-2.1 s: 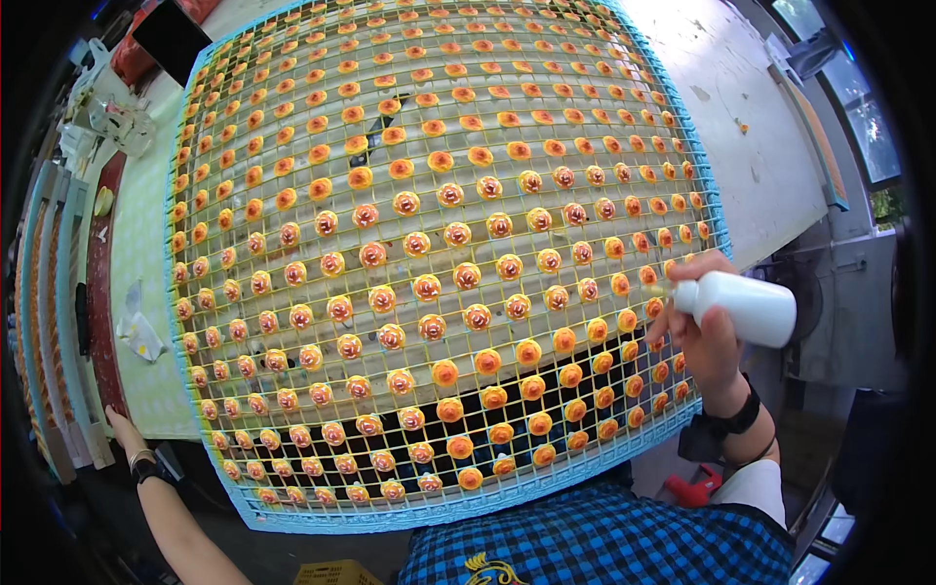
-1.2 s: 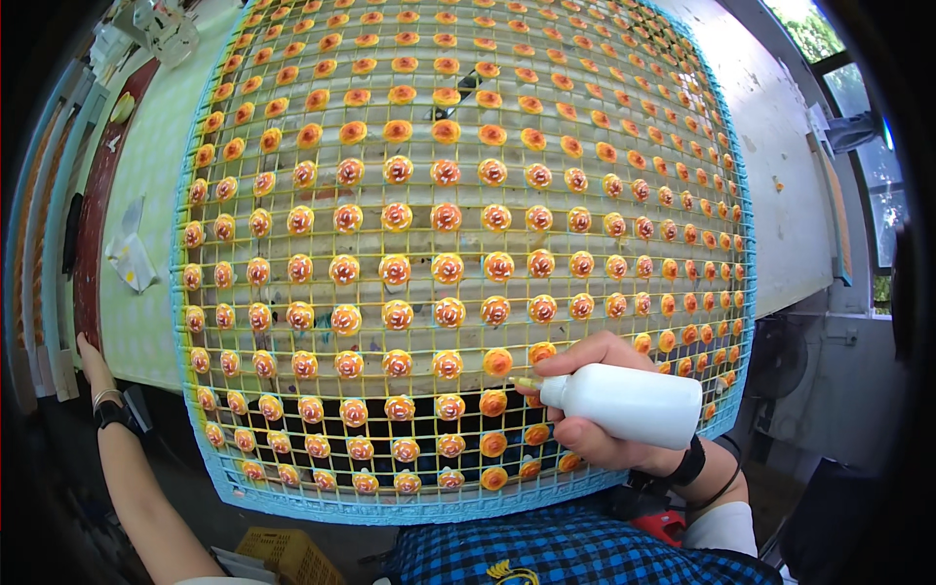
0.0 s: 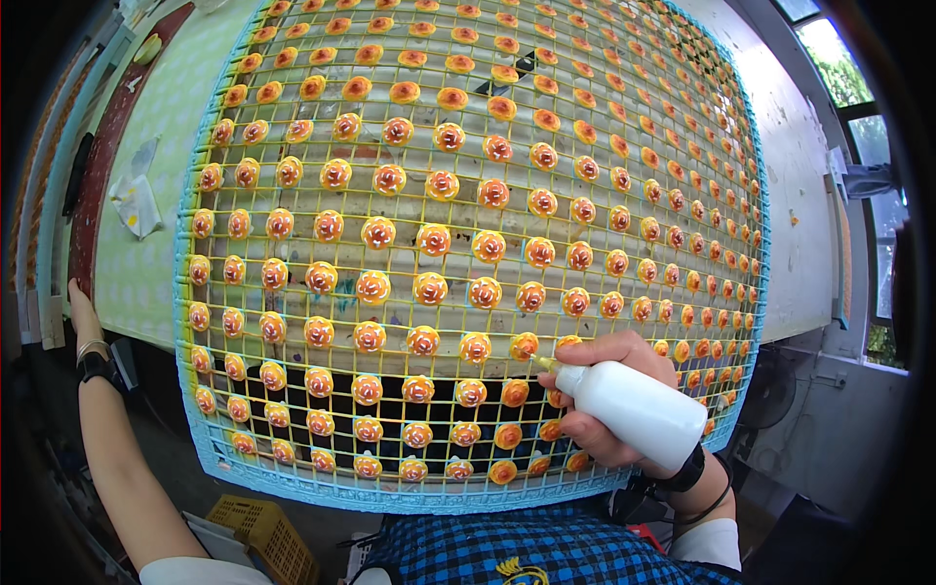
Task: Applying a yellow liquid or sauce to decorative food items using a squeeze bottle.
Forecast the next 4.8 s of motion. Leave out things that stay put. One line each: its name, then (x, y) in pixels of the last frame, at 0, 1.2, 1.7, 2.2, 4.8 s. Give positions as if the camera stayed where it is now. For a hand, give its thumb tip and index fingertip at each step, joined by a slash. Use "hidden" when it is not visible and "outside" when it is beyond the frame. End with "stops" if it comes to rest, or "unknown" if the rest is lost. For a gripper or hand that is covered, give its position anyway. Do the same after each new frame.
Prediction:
right hand: (555, 431)/(570, 357) (561, 433)/(573, 365) (562, 431)/(576, 369) (560, 433)/(573, 368) (575, 411)/(580, 347)

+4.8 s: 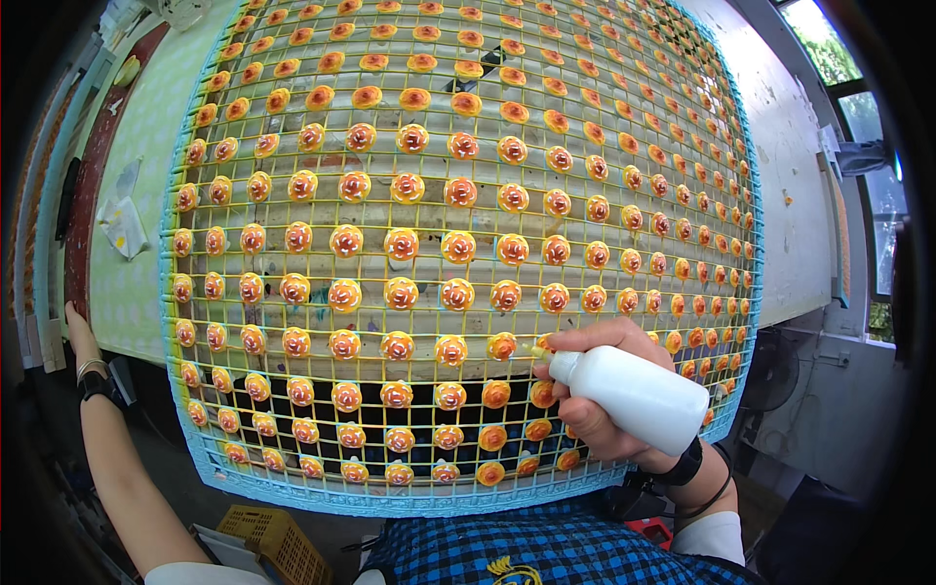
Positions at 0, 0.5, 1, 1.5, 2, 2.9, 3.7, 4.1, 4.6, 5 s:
right hand: (561, 416)/(567, 348) (564, 420)/(569, 350) (557, 428)/(566, 354) (553, 427)/(560, 354) (569, 419)/(570, 351) (573, 420)/(573, 358) stops

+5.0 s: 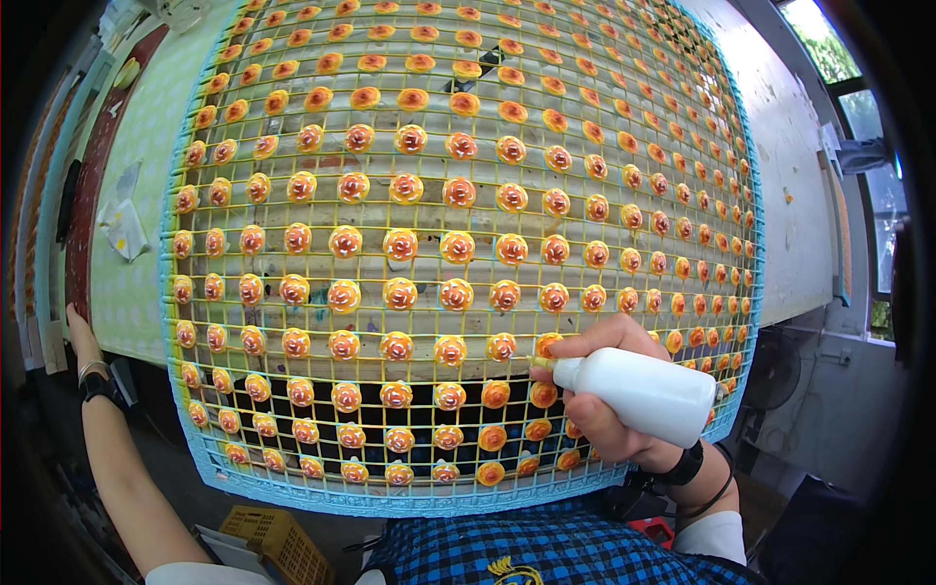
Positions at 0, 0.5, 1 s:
right hand: (569, 410)/(574, 357) (550, 429)/(563, 359) (571, 435)/(572, 370)

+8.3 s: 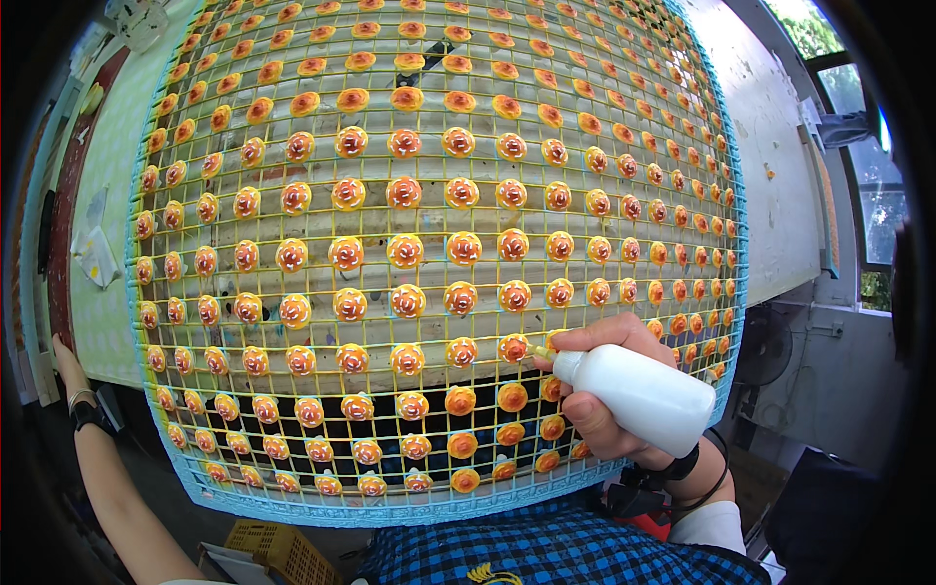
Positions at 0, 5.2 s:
white plastic squeeze bottle: (638, 396) (589, 446)
right hand: (560, 408)/(570, 347) (507, 467)/(516, 405)

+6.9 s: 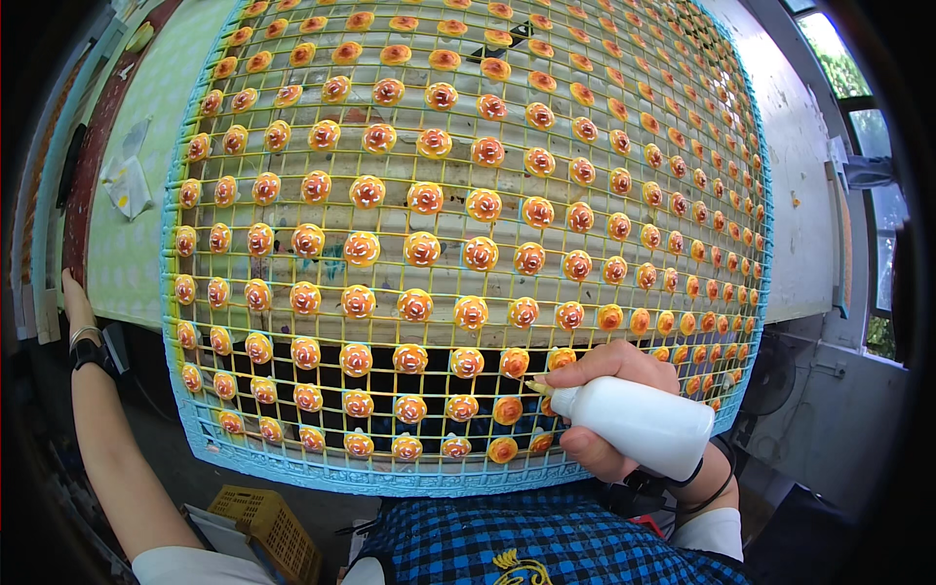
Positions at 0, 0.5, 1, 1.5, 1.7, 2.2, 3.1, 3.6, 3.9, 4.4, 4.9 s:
white plastic squeeze bottle: (636, 424) (648, 422) (649, 421) (652, 418) (652, 414) (657, 417) (652, 410) (643, 414) (641, 411) (653, 411) (645, 414)
left hand: (73, 266)/(89, 269) (70, 270)/(84, 273) (67, 272)/(82, 275) (67, 273)/(82, 278) (68, 270)/(85, 274) (61, 279)/(73, 280) (67, 273)/(81, 270) stops
right hand: (548, 440)/(565, 378) (570, 435)/(582, 387) (570, 430)/(582, 384) (573, 428)/(587, 382) (571, 421)/(586, 376) (574, 427)/(586, 383) (576, 416)/(583, 369) (562, 429)/(571, 369) (561, 426)/(572, 371) (576, 426)/(582, 367) (564, 432)/(572, 375)

